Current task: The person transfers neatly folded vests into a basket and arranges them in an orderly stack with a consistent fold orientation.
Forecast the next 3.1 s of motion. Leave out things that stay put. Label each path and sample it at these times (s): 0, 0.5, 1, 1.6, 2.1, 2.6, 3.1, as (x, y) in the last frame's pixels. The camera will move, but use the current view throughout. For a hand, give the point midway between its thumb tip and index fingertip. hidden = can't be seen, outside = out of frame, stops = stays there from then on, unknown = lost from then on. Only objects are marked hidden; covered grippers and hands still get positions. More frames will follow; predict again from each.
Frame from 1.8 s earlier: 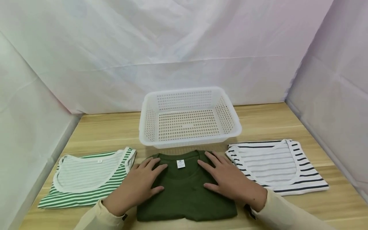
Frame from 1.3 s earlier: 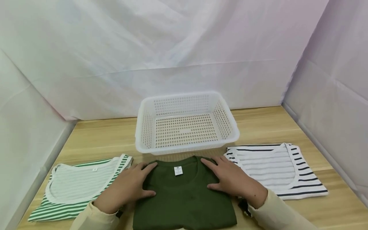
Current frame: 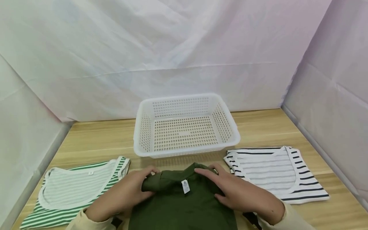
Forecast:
dark green folded shirt: (183, 203) (187, 199) (188, 197) (187, 199) (185, 201) (185, 204) (187, 188)
left hand: (158, 186) (160, 188) (157, 192) (157, 193) (158, 192) (158, 193) (150, 171)
right hand: (205, 184) (213, 171) (216, 177) (216, 180) (210, 177) (212, 182) (228, 159)

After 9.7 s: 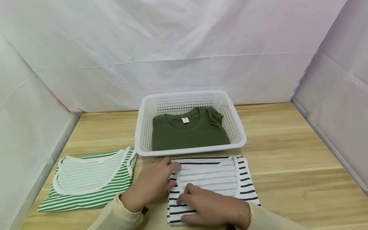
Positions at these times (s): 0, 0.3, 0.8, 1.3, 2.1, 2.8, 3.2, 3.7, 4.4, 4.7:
black-and-white striped vest: (211, 188) (205, 189) (204, 189) (204, 189) (206, 194) (207, 197) (206, 196) stops
left hand: (177, 176) (172, 176) (171, 175) (172, 173) (171, 178) (173, 187) (176, 189) (174, 195) stops
right hand: (178, 215) (172, 217) (191, 200) (220, 171) (232, 170) (229, 174) (227, 178) (228, 179) (230, 186) (232, 184)

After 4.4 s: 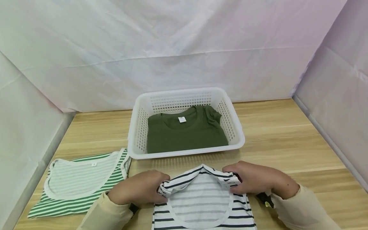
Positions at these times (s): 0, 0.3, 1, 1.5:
black-and-white striped vest: (202, 201) (201, 199) (198, 178) (195, 158)
left hand: (165, 199) (166, 200) (168, 174) (155, 146)
right hand: (227, 190) (229, 188) (233, 167) (232, 133)

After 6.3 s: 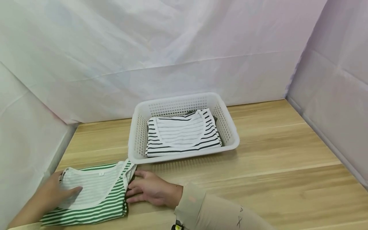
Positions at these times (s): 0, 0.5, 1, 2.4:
green-and-white striped vest: (89, 194) (96, 202) (105, 204) (155, 167)
left hand: (68, 182) (82, 187) (90, 187) (112, 151)
right hand: (129, 182) (122, 194) (128, 200) (191, 153)

